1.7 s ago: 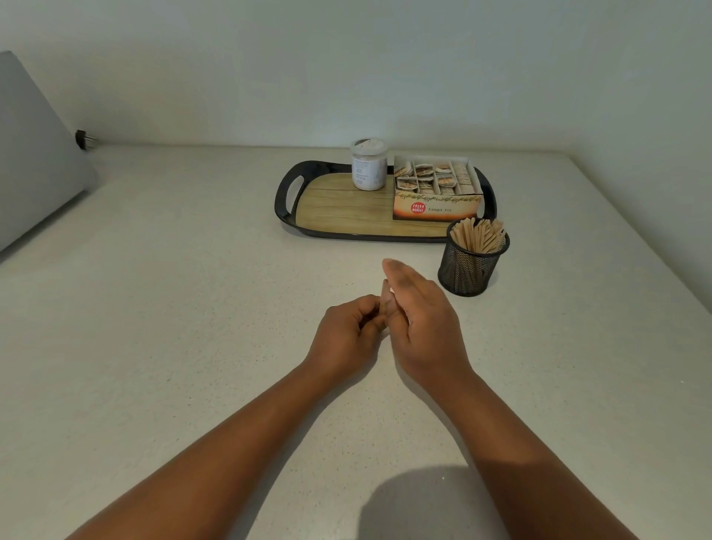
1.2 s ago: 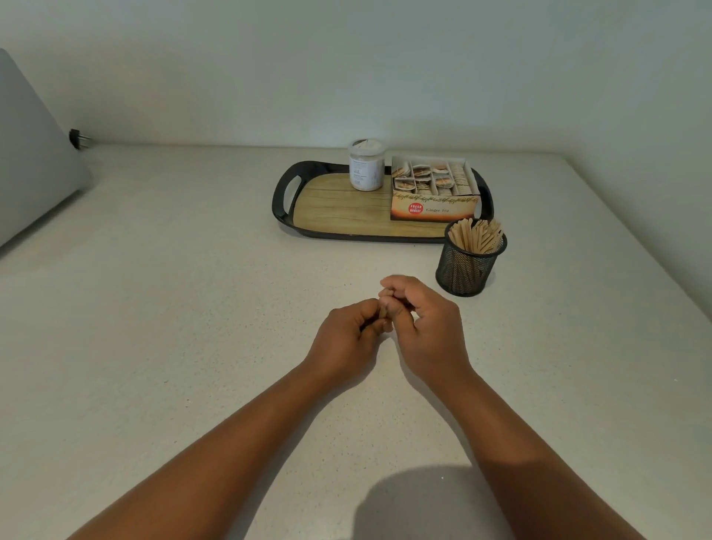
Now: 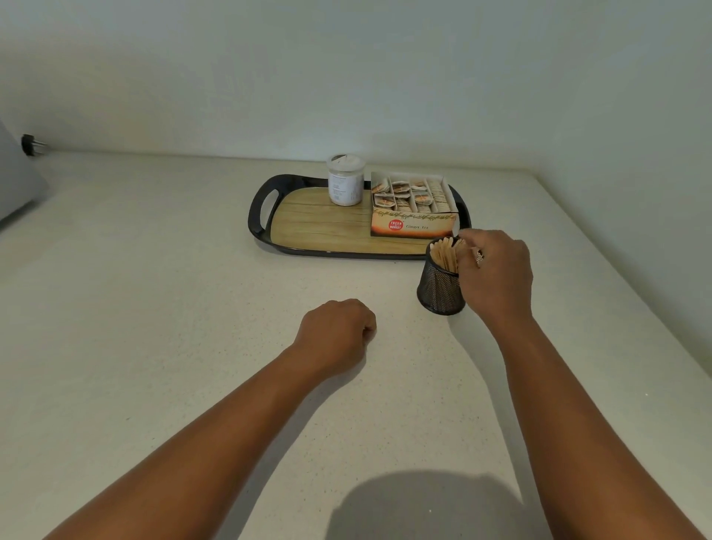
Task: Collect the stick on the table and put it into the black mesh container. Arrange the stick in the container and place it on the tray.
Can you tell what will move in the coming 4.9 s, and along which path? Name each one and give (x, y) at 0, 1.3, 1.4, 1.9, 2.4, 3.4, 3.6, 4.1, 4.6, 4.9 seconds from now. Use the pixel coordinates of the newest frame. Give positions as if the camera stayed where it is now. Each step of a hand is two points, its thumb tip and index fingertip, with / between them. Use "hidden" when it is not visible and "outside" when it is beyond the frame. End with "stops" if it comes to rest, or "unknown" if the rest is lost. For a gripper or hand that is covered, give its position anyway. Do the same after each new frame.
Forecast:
black mesh container of wooden sticks: (444, 279) (402, 281) (392, 283) (390, 292) (397, 298) (380, 306) (378, 308) (370, 314) (372, 313) (377, 309)
left hand: (354, 333)/(366, 340) (404, 296)/(378, 238) (399, 297)/(366, 236) (393, 283)/(381, 243) (398, 250)/(391, 235) (366, 260)/(387, 246) (365, 284)/(375, 280) (369, 279)/(379, 267) (372, 286)/(396, 289) (391, 278)/(395, 276)
right hand: (462, 243)/(462, 231) (369, 305)/(418, 252) (362, 307)/(409, 254) (355, 317)/(399, 260) (356, 314)/(405, 265) (348, 329)/(391, 271) (346, 333)/(387, 274) (340, 343)/(379, 278) (341, 339)/(379, 276) (347, 332)/(387, 274)

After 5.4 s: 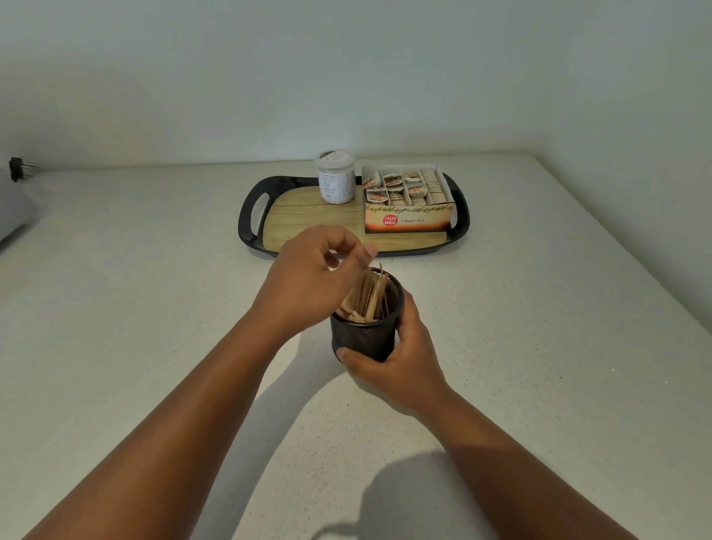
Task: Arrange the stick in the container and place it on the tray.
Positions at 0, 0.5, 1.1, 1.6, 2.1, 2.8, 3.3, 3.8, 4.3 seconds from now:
black mesh container of wooden sticks: (367, 318) (366, 323) (366, 323) (365, 325) (362, 330) (369, 329) (379, 347) (379, 344) (373, 309)
left hand: (373, 245)/(368, 255) (380, 296)/(380, 308) (374, 316)/(394, 285) (381, 285)/(390, 291) (374, 263)/(378, 272) (392, 271)/(393, 250) (405, 296)/(409, 258) (417, 301)/(415, 263) (348, 296)/(363, 267)
right hand: (337, 345)/(373, 277) (337, 350)/(370, 281) (337, 350)/(368, 284) (337, 351)/(369, 282) (334, 356)/(363, 284) (338, 347)/(372, 280) (337, 349)/(364, 289) (339, 345)/(363, 291) (346, 332)/(385, 273)

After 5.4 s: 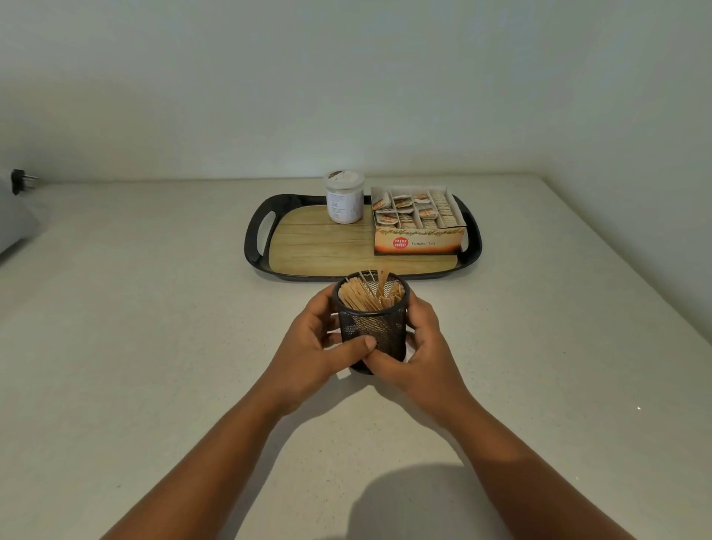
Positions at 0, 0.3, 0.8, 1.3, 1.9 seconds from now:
black mesh container of wooden sticks: (372, 322) (365, 288) (348, 246) (345, 218) (346, 222)
left hand: (372, 342)/(356, 287) (363, 324)/(344, 262) (348, 263)/(333, 219) (344, 231)/(333, 198) (344, 234)/(335, 206)
right hand: (361, 348)/(383, 287) (357, 317)/(389, 257) (345, 265)/(375, 216) (347, 225)/(368, 189) (350, 225)/(370, 192)

